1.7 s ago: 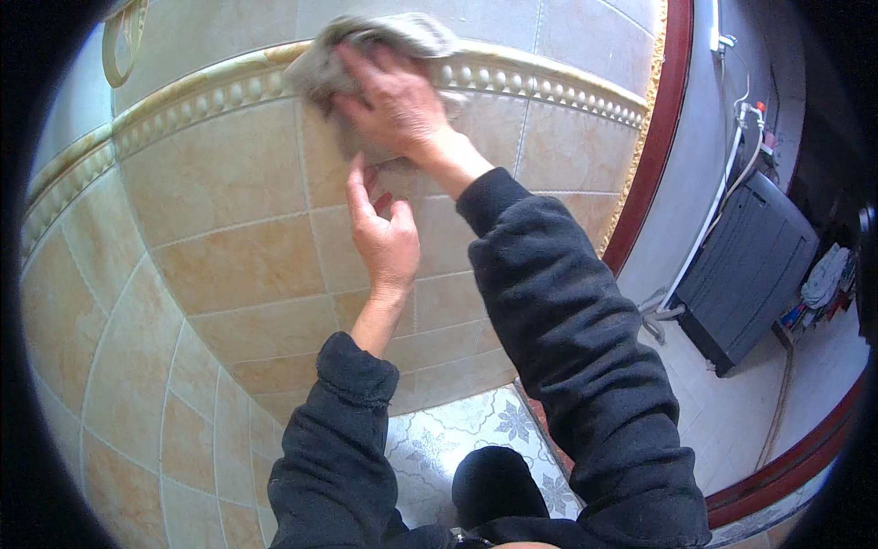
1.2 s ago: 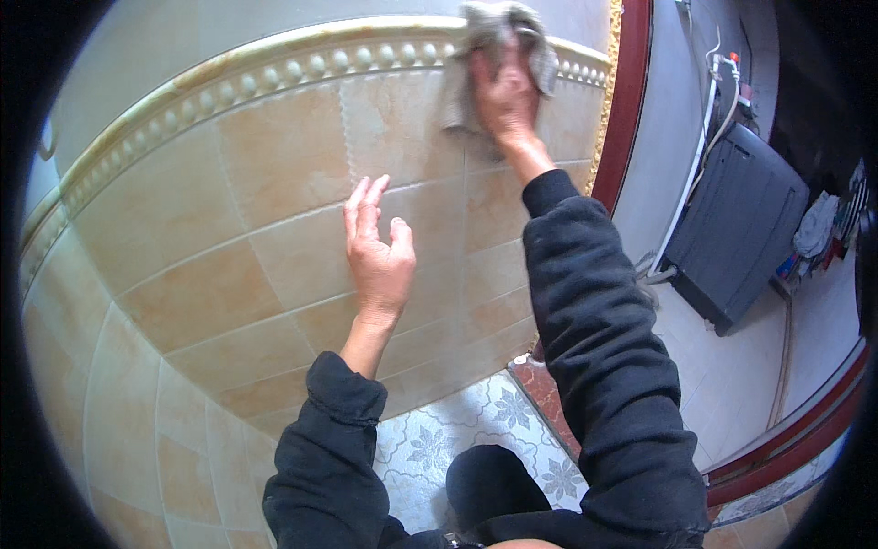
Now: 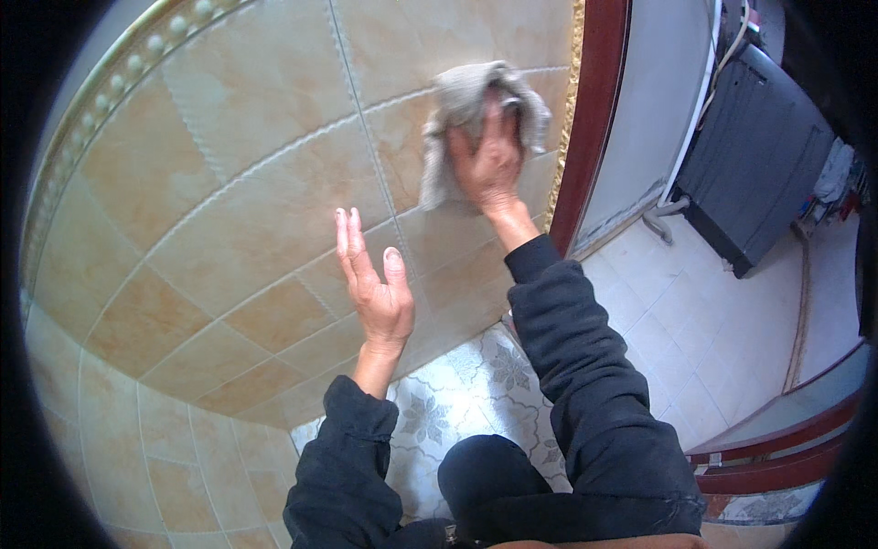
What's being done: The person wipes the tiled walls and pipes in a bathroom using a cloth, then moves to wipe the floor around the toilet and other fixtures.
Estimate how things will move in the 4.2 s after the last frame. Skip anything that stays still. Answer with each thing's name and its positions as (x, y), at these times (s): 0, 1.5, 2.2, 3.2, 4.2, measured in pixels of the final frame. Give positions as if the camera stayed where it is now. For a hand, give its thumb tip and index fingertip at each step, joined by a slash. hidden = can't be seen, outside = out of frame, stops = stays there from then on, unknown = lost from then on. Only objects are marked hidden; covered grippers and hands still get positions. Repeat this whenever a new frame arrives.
grey-beige cleaning cloth: (480, 117) (485, 245) (367, 260) (500, 261) (428, 329)
left hand: (391, 251)/(352, 212) (473, 294)/(460, 260) (393, 301)/(378, 256) (505, 289)/(523, 263) (428, 354)/(442, 336)
right hand: (445, 134)/(488, 89) (453, 261)/(487, 244) (408, 294)/(397, 269) (516, 288)/(507, 280) (460, 350)/(455, 344)

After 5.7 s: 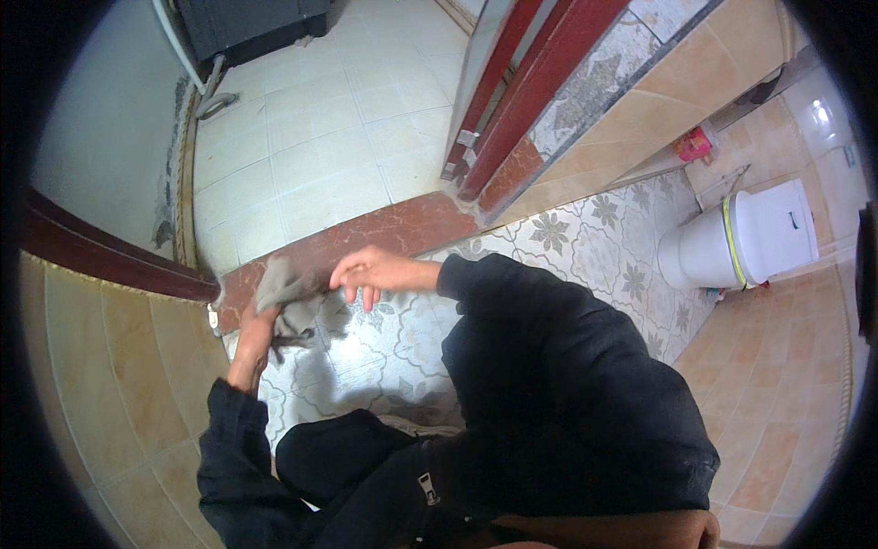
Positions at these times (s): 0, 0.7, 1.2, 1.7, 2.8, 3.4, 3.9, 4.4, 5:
grey-beige cleaning cloth: (291, 299) (475, 203) (551, 116) outside outside (783, 49) outside (748, 78) (677, 41)
left hand: (275, 305)/(276, 288) (479, 196)/(487, 201) (571, 141)/(549, 114) (688, 36)/outside (739, 43)/(749, 33) (717, 41)/(746, 8) (711, 62)/(728, 17) (708, 58)/(724, 16) (698, 91)/(706, 41)
right hand: (348, 276)/(341, 283) (516, 210)/(512, 206) (568, 164)/(574, 150) (633, 92)/(641, 74) unknown

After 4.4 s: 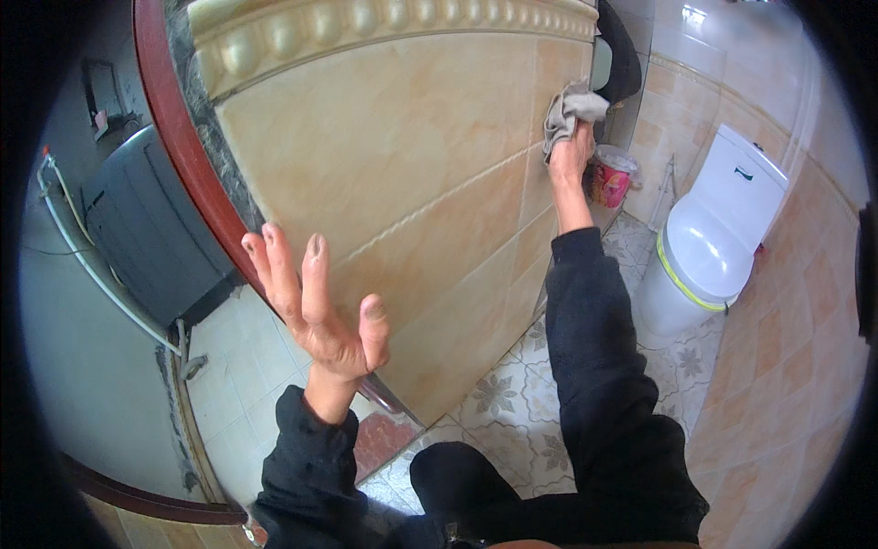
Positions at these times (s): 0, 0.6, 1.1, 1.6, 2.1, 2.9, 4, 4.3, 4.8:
grey-beige cleaning cloth: (572, 115) (385, 248) (559, 188) (420, 308) (503, 250) (414, 355) (447, 381) (410, 379) (452, 330)
left hand: (372, 294)/(318, 238) (398, 338)/(351, 278) (407, 340)/(372, 290) (410, 343)/(375, 285) (412, 368)/(421, 339) (410, 401)/(414, 375) (430, 428)/(437, 416) (382, 423)/(392, 411) (441, 387)/(442, 371)
right hand: (567, 109)/(573, 97) (361, 304)/(359, 256) (546, 186)/(562, 171) (387, 338)/(422, 298) (488, 260)/(524, 235) (369, 398)/(392, 370) (450, 370)/(432, 373) (413, 385)/(393, 385) (444, 340)/(456, 321)

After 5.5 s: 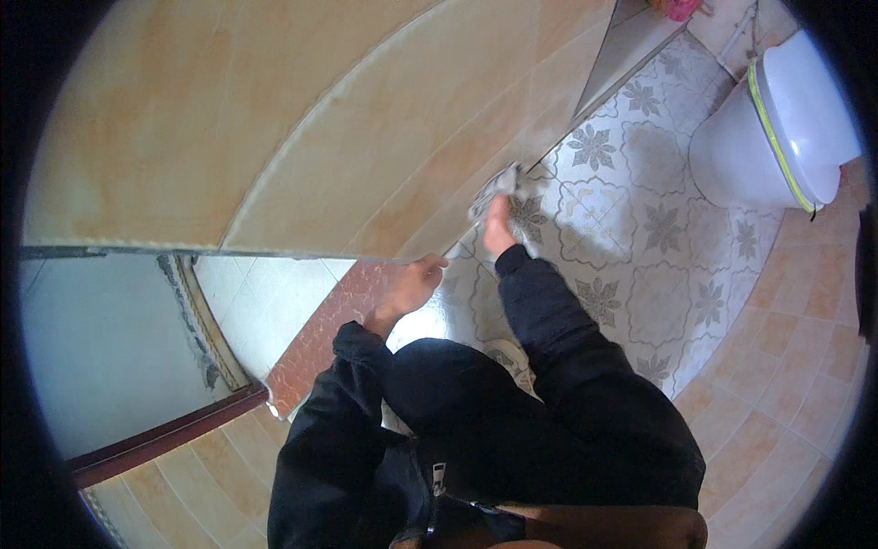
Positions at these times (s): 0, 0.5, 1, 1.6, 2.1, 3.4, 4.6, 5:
grey-beige cleaning cloth: (495, 191) (415, 229) (515, 131) (532, 170) (451, 233) hidden hidden hidden
left hand: (437, 274)/(442, 266) (398, 295)/(405, 280) (415, 249)/(434, 229) (420, 257)/(440, 238) (420, 258)/(427, 247) (270, 244)/(225, 224) unknown
right hand: (502, 184)/(488, 179) (423, 223)/(402, 219) (503, 141)/(518, 123) (527, 171)/(517, 167) (447, 219)/(423, 217) unknown

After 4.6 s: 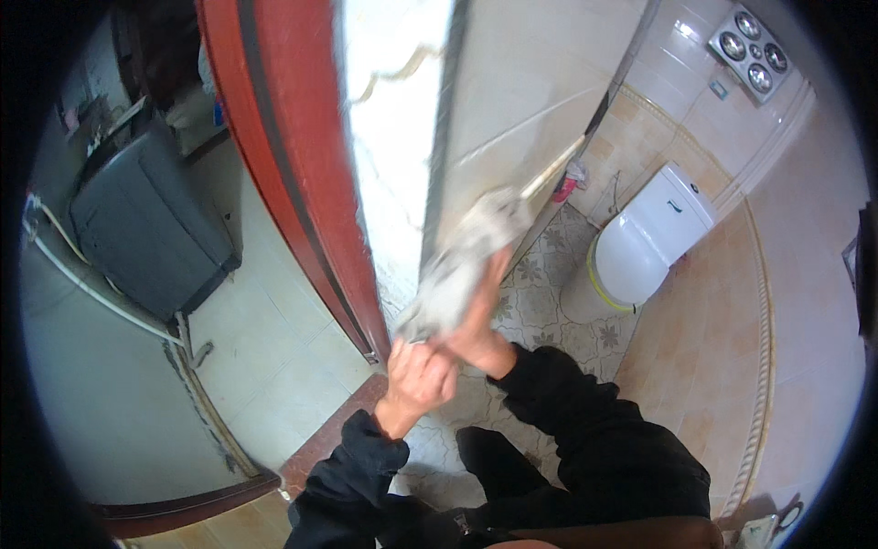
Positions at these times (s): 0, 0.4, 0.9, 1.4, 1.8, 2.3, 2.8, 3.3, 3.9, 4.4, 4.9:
grey-beige cleaning cloth: (464, 261) (510, 195) (564, 123) (443, 202) (546, 124) (553, 53) (534, 74) outside outside outside outside
left hand: (448, 356)/(450, 352) (469, 384)/(481, 378) (536, 307)/(557, 284) (437, 371)/(460, 350) (430, 384)/(453, 371) (513, 278)/(542, 227) (480, 284)/(507, 250) (555, 224)/(588, 168) (533, 194)/(574, 77) (605, 76)/outside (575, 22)/outside
right hand: (450, 276)/(490, 223) (501, 197)/(526, 179) (570, 113)/(569, 115) (408, 246)/(446, 172) (551, 118)/(555, 116) (530, 69)/(569, 41) (514, 112)/(547, 50) outside (509, 14)/outside outside outside

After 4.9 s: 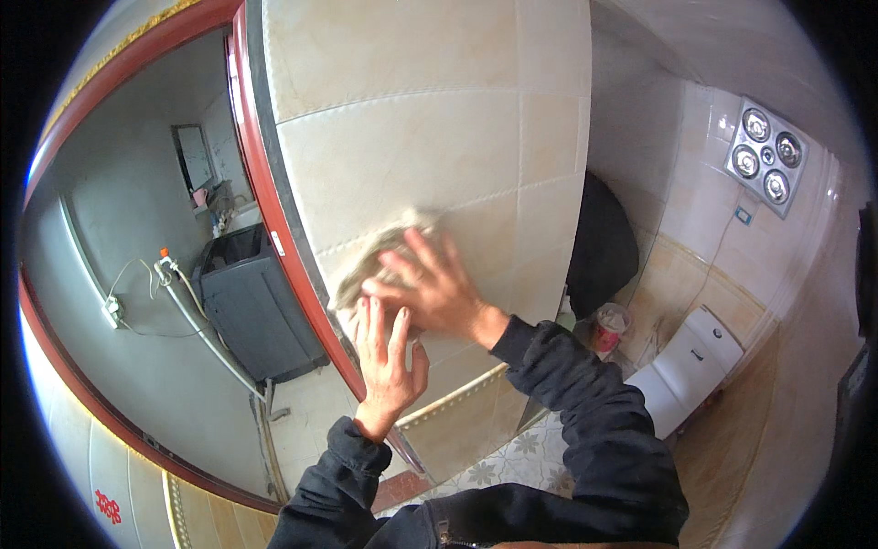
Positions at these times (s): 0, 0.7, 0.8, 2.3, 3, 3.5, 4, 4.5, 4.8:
grey-beige cleaning cloth: (381, 257) (381, 128) (375, 135) (497, 27) (554, 196) (556, 319) (566, 400) (582, 394) (584, 408)
left hand: (411, 346)/(409, 310) (464, 209)/(423, 144) (460, 216)/(408, 152) (578, 17)/outside (566, 218)/(580, 197) (557, 346)/(562, 327) (575, 409)/(566, 400) (592, 402)/(584, 395) (594, 414)/(584, 408)
right hand: (394, 308)/(373, 278) (408, 170)/(408, 108) (400, 198)/(390, 127) (553, 221)/(548, 213) (526, 389)/(519, 390) (592, 452)/(586, 448) (609, 458)/(601, 457) stops

